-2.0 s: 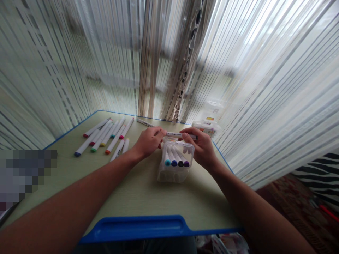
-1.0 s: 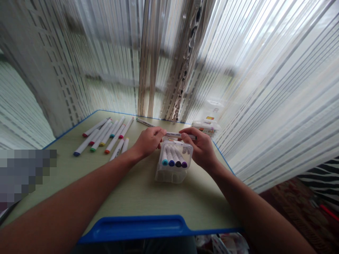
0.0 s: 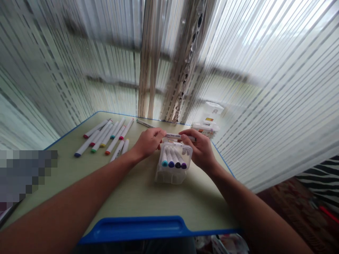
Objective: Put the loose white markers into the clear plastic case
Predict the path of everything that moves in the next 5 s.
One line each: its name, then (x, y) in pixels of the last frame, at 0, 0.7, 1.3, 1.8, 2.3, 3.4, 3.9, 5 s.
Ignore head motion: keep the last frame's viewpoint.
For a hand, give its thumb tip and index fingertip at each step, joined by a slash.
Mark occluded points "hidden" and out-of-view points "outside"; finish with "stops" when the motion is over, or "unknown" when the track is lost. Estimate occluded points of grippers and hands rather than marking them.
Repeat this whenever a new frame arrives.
white marker with dark teal cap: (175, 136) (178, 129) (178, 127) (180, 126) (176, 125) (175, 124) (177, 126) (177, 130)
left hand: (167, 132)/(163, 141) (168, 127)/(168, 128) (165, 117)/(165, 131) (166, 122)/(168, 121) (168, 119)/(168, 117) (160, 118)/(162, 120) (169, 123)/(166, 124) (171, 126)/(167, 128)
right hand: (182, 137)/(179, 137) (193, 124)/(190, 131) (192, 126)/(190, 130) (197, 123)/(191, 134) (183, 132)/(183, 130) (191, 127)/(190, 126) (192, 126)/(190, 129) (187, 130)/(185, 131)

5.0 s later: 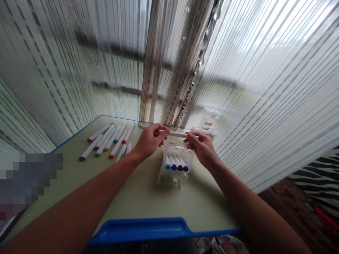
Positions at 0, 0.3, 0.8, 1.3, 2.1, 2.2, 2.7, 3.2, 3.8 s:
left hand: (173, 130)/(169, 132) (168, 125)/(168, 131) (174, 130)/(169, 131) (169, 130)/(169, 130) (178, 132)/(179, 125) (180, 134)/(181, 126) (183, 138)/(184, 128) (184, 138)/(184, 129) (167, 134)/(167, 132)
right hand: (188, 135)/(186, 135) (191, 131)/(187, 133) (191, 132)/(189, 138) (187, 136)/(187, 132) (186, 136)/(185, 133) (187, 136)/(185, 132) (186, 136)/(185, 132) (187, 136)/(185, 132) (191, 130)/(193, 127)

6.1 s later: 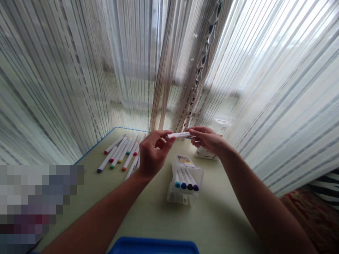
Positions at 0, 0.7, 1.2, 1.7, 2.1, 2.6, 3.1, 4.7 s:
white marker with dark teal cap: (180, 135) (182, 136) (169, 146) (172, 147) (186, 137) (197, 143) hidden (180, 174)
left hand: (174, 139)/(173, 134) (178, 142)/(176, 138) (170, 147)/(171, 147) (172, 146)/(173, 146) (175, 145)/(176, 139) (176, 147)/(180, 139) (171, 146)/(177, 141) (180, 152)/(182, 156)
right hand: (189, 132)/(186, 132) (188, 130)/(186, 130) (172, 157)/(172, 149) (176, 156)/(174, 149) (189, 141)/(191, 135) (211, 154)/(208, 143) unknown

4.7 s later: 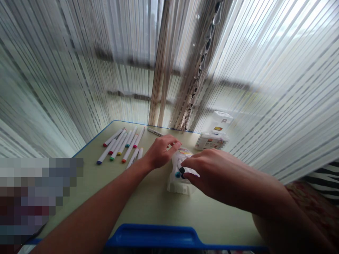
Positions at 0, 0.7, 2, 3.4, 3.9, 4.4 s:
white marker with green cap: (157, 133) (157, 133) (157, 133) (157, 133) (159, 134) (166, 135)
left hand: (180, 144)/(182, 148) (170, 141)/(172, 142) (170, 143)/(169, 144) (164, 147)/(165, 148) stops
right hand: (191, 174)/(193, 179) (193, 138)/(193, 140) (188, 143)/(189, 143) (177, 130)/(169, 140) (168, 132)/(167, 144) (174, 141)/(180, 147)

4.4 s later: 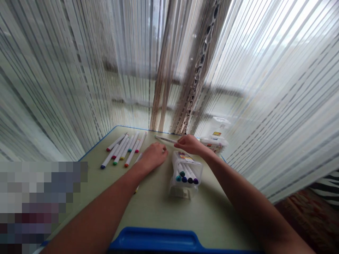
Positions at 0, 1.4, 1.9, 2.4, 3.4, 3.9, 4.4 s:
white marker with green cap: (166, 140) (189, 137) (193, 147) (194, 150) stops
left hand: (167, 150)/(166, 152) (181, 134)/(179, 132) (183, 147)/(180, 144) (178, 146)/(182, 147) (185, 151)/(181, 150) (181, 146)/(182, 147) (185, 154)/(182, 146)
right hand: (174, 145)/(180, 151) (206, 143)/(202, 143) (205, 154)/(204, 148) (208, 151)/(204, 148) (207, 154)/(204, 152) (210, 153)/(205, 151) (207, 157)/(206, 151)

